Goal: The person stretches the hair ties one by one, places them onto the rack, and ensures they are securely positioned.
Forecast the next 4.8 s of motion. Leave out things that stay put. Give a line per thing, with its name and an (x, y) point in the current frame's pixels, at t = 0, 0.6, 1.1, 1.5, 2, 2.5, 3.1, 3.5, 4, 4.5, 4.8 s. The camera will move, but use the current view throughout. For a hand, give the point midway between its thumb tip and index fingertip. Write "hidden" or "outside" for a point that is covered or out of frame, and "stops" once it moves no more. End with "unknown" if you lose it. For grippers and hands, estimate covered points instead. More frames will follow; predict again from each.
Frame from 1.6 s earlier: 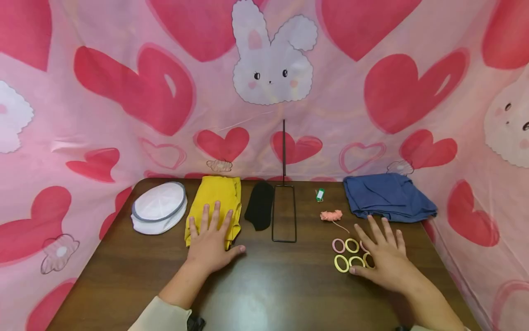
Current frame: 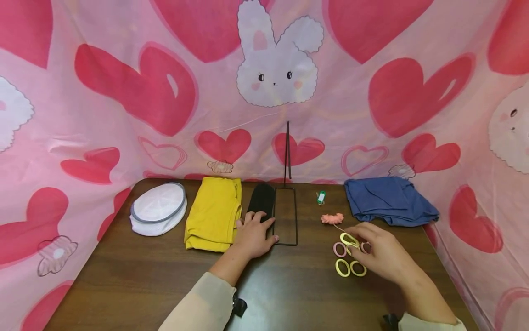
yellow hair tie: (350, 240) (317, 210) (302, 187) (296, 181) (293, 170) (291, 152) (292, 134) (291, 130) (286, 131) stops
right hand: (349, 244) (317, 214) (300, 189) (294, 183) (291, 171) (291, 152) (291, 132) (292, 128) (304, 158) (316, 182) (323, 197)

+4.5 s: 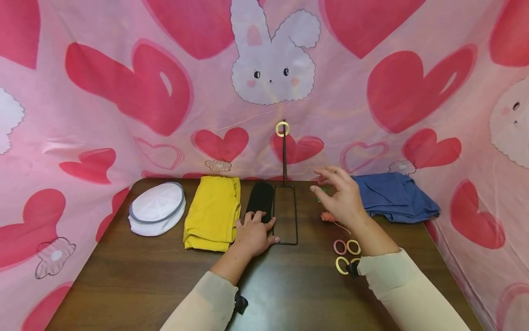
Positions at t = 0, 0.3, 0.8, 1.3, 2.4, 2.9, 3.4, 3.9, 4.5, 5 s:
pink hair tie: hidden hidden hidden hidden (368, 243) (361, 233) (344, 223) (326, 214) (308, 198) (296, 183)
right hand: (314, 180) (321, 195) (335, 218) (354, 233) (367, 243) (361, 234) (345, 227) (327, 217) (308, 200) (297, 187)

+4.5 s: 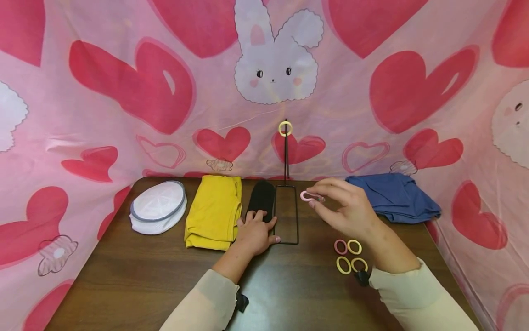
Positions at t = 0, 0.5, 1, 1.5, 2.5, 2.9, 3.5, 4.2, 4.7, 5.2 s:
pink hair tie: (310, 197) (299, 182) (295, 174) (293, 160) (290, 131) (286, 129) stops
right hand: (310, 200) (300, 186) (295, 176) (292, 161) (288, 130) (292, 137) (309, 171) (325, 211) (336, 235) (341, 245)

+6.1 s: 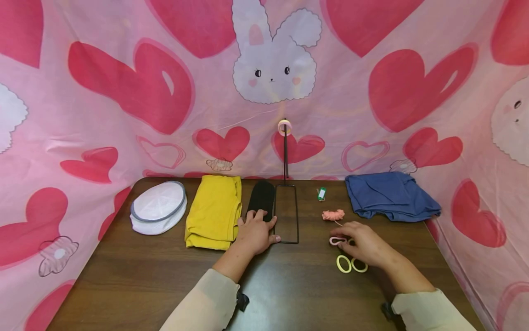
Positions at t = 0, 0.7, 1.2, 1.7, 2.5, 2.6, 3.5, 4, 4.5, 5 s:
pink hair tie: (338, 241) (322, 231) (310, 218) (301, 200) (293, 173) (293, 171) (290, 145) (289, 135) (285, 131) (285, 131)
right hand: (337, 241) (322, 234) (308, 221) (300, 201) (292, 175) (292, 172) (290, 148) (288, 136) (292, 144) (304, 170)

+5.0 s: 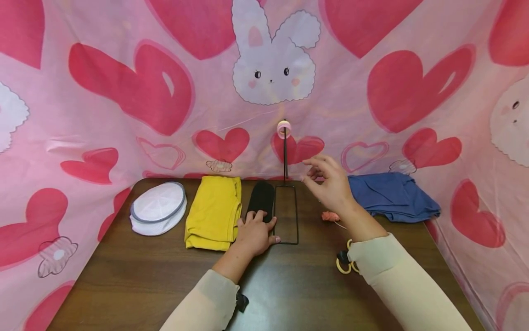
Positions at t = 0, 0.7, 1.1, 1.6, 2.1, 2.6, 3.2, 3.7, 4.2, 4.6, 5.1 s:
yellow hair tie: (353, 246) (353, 246) (353, 246) (353, 246) (353, 246) (356, 245) (356, 244) (340, 235) (317, 223) (307, 209) (298, 191)
right hand: (303, 170) (326, 198) (333, 215) (346, 235) (353, 246) (354, 247) (354, 243) (339, 232) (317, 221) (307, 207) (301, 189)

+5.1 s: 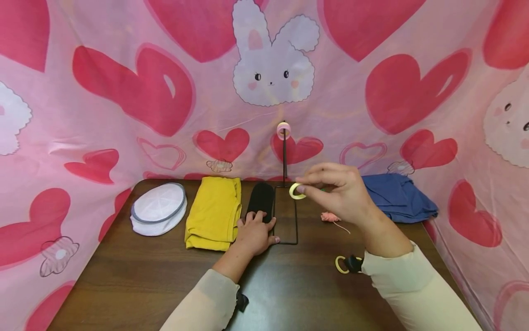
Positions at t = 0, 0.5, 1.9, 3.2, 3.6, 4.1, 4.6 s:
yellow hair tie: (298, 190) (289, 175) (289, 134) (285, 135) stops
right hand: (300, 189) (291, 173) (289, 130) (318, 195) (328, 220) (336, 245) (338, 265)

